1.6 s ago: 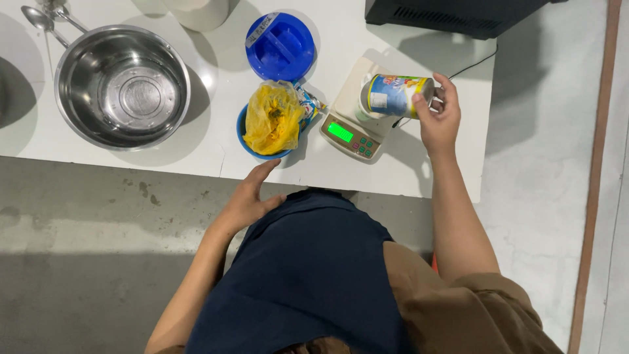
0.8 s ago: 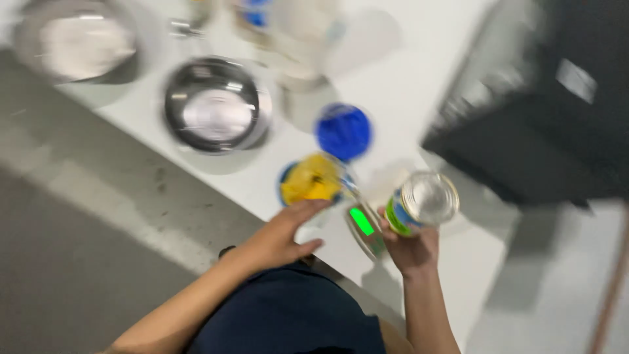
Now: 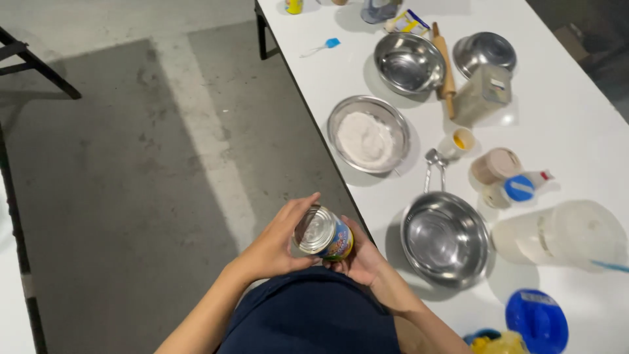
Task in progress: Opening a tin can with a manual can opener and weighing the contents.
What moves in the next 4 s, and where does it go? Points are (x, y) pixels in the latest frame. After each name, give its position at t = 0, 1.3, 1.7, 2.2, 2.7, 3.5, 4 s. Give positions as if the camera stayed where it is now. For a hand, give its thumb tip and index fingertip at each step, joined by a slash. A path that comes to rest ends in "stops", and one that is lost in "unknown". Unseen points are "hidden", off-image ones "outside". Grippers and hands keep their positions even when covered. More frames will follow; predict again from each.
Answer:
tin can with blue, yellow and green label: (325, 234) (309, 21) (306, 23) (306, 23) (306, 23) (310, 30) (306, 30)
metal manual can opener: hidden outside outside outside outside (309, 32) (307, 26)
left hand: (316, 262)/(319, 194) (305, 24)/outside (266, 4)/outside outside outside (301, 31)/(320, 25) (299, 34)/(314, 20)
right hand: (349, 216)/(325, 237) (327, 47)/(320, 52) (312, 25)/(307, 33) outside outside (303, 50)/(295, 53) (299, 42)/(291, 45)

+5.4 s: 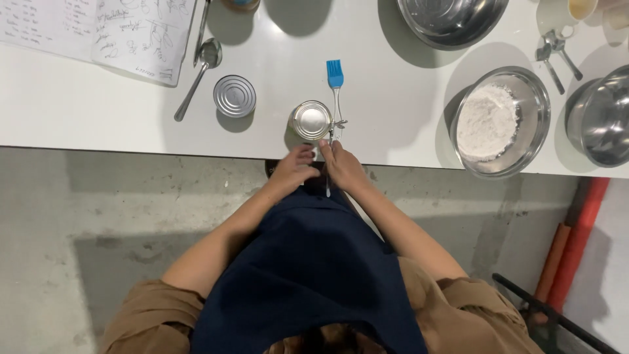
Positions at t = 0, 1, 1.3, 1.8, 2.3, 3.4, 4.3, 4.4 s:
tin can with blue, yellow and green label: (311, 120) (299, 114) (297, 115) (298, 122) (295, 120) (292, 119) (297, 126) (299, 128)
metal manual can opener: (331, 141) (315, 134) (313, 135) (315, 138) (311, 141) (310, 140) (314, 148) (315, 150)
left hand: (315, 169)/(314, 147) (314, 148)/(306, 156) (312, 147)/(305, 156) (311, 150)/(304, 160) (308, 151)/(301, 160) (306, 153)/(302, 162) (310, 160)/(305, 166) (310, 160)/(305, 166)
right hand: (324, 140)/(331, 153) (328, 125)/(330, 122) (324, 121)/(325, 131) (334, 120)/(332, 140) (315, 144)/(327, 133) (328, 121)/(323, 143) (328, 126)/(328, 147) (325, 130)/(329, 143)

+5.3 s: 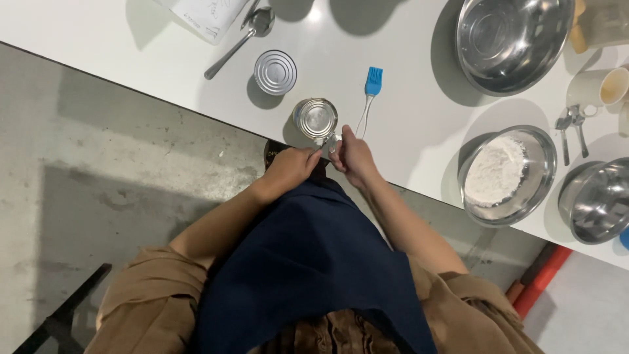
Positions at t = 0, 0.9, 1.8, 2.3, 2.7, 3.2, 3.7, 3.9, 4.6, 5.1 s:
right hand: (349, 129)/(341, 152) (338, 129)/(333, 147) (338, 139)/(336, 162) (348, 131)/(338, 152) (324, 165)/(344, 153) (324, 150)/(338, 150) (335, 146)/(341, 150) (328, 155)/(345, 145) (346, 138)/(348, 151) (330, 145)/(339, 148)

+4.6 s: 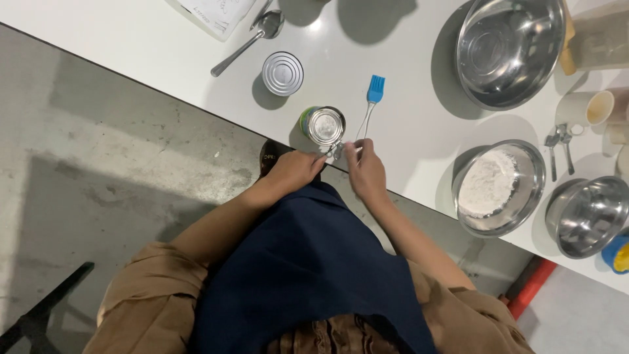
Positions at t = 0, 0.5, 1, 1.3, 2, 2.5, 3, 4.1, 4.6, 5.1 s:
tin can with blue, yellow and green label: (323, 125) (321, 125) (333, 117) (340, 113) (337, 114) (444, 186) (545, 303) outside outside outside
metal manual can opener: (332, 151) (330, 148) (343, 143) (351, 140) (392, 143) (390, 115) (390, 115) hidden hidden hidden
left hand: (326, 161)/(317, 165) (323, 160)/(313, 166) (336, 152)/(329, 157) (347, 170)/(345, 161) (339, 136)/(333, 92) (432, 205)/(458, 169) (538, 318)/(578, 301) outside outside outside
right hand: (350, 144)/(350, 156) (333, 150)/(341, 153) (362, 136)/(346, 159) (350, 148)/(342, 159) (386, 148)/(389, 156) (434, 212)/(461, 187) (543, 319)/(558, 312) outside outside outside

